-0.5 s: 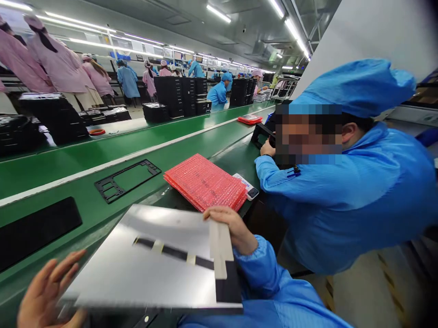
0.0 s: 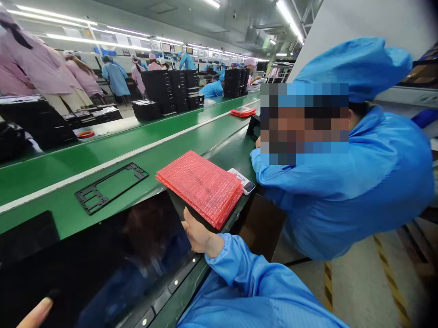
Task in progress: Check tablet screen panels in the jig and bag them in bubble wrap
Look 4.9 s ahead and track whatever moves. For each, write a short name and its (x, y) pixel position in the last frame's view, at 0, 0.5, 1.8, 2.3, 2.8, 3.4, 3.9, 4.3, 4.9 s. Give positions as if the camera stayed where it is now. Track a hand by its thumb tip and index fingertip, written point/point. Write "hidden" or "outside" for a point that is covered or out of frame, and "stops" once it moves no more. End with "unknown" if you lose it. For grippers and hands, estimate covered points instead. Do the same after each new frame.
tablet screen panel: (103, 269) (124, 252) (150, 236) hidden hidden (145, 271) (147, 271) (148, 271) (139, 277)
black plastic frame: (112, 188) (112, 188) (30, 265) (112, 293) (108, 310) hidden hidden hidden hidden
right hand: (185, 206)/(164, 236) (165, 228)/(161, 225) (175, 223)/(175, 217) unknown

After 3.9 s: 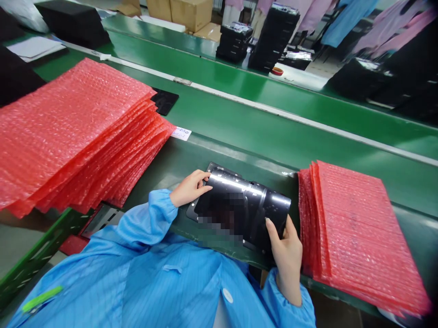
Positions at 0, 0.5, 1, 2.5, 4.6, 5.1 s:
tablet screen panel: (242, 209) (241, 208) (239, 204) (259, 213) hidden (258, 117)
right hand: (268, 220)/(283, 208) (267, 219)/(279, 209) (263, 217)/(269, 205) (279, 199)/(275, 189) (282, 212)/(281, 205) (283, 211)/(276, 206)

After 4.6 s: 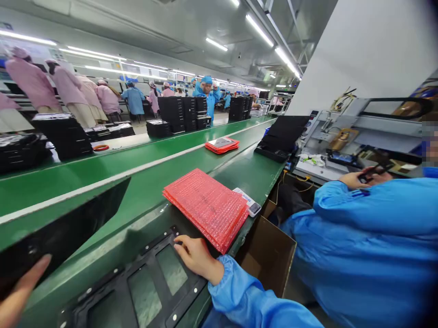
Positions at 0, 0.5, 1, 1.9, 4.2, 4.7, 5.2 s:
tablet screen panel: hidden (84, 211) (38, 235) outside stops
tablet screen panel: hidden hidden hidden hidden (159, 255) (149, 295) (129, 271)
right hand: (174, 249)/(173, 243) (177, 246)/(172, 248) (177, 246)/(174, 248) (175, 253)/(174, 249) (174, 254)/(174, 231) (160, 276)/(157, 248) (165, 264)/(153, 277)

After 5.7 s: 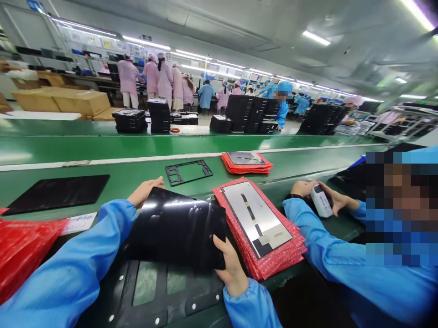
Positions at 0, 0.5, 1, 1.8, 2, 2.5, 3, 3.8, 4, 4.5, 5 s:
tablet screen panel: (178, 229) (174, 233) (183, 225) (207, 212) (207, 215) (176, 267) (175, 269) (177, 267) (178, 266) (171, 269) (170, 265)
black plastic frame: (189, 172) (185, 171) (164, 185) (151, 284) (151, 283) hidden hidden hidden hidden hidden hidden
left hand: (164, 177)/(164, 185) (177, 175)/(163, 168) (136, 186)/(142, 185) (130, 262)/(141, 250) (133, 261)/(136, 249) (126, 262)/(142, 243) (136, 269)/(137, 252) (136, 273)/(134, 255) (136, 273)/(135, 256) (135, 268)/(136, 255) (139, 299)/(136, 253)
right hand: (213, 236)/(211, 221) (217, 236)/(214, 221) (218, 235)/(216, 225) (223, 248)/(228, 232) (221, 263)/(235, 238) (208, 260)/(214, 237) (205, 264)/(217, 235) (204, 264)/(217, 237) (204, 262)/(215, 236) (203, 263)/(204, 241) (202, 276)/(204, 239)

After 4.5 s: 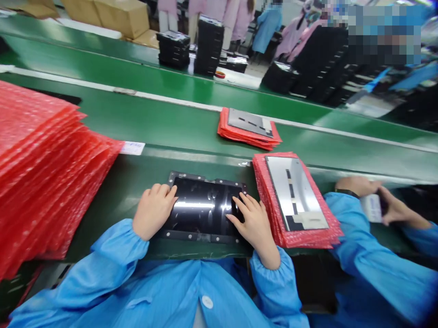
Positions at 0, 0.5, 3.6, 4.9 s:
tablet screen panel: (204, 208) (203, 205) (286, 127) (220, 125)
stack of panels in red bubble wrap: (249, 129) (249, 129) (200, 119) (186, 113)
tablet screen panel: (250, 123) (250, 123) (203, 108) (184, 102)
left hand: (177, 197)/(176, 188) (177, 218)/(176, 186) (178, 114)/(170, 107) (159, 111)/(157, 112)
right hand: (231, 214)/(235, 197) (228, 222)/(236, 196) (315, 127)/(310, 128) (202, 95)/(200, 98)

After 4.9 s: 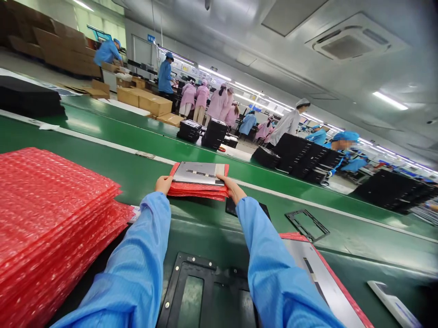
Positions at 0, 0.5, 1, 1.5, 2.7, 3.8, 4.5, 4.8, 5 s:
stack of panels in red bubble wrap: (198, 182) (193, 176) (186, 178) (217, 169) (354, 325) outside stops
tablet screen panel: (199, 173) (193, 177) (186, 181) (212, 175) (342, 305) (345, 299) outside (217, 299) (222, 299)
left hand: (173, 176)/(170, 176) (174, 171)/(165, 167) (167, 169)/(160, 166) unknown
right hand: (216, 171)/(213, 172) (210, 188)/(213, 179) (197, 193)/(200, 185) (221, 167)/(232, 162) outside outside outside (290, 321)/outside (294, 310)/(256, 321)

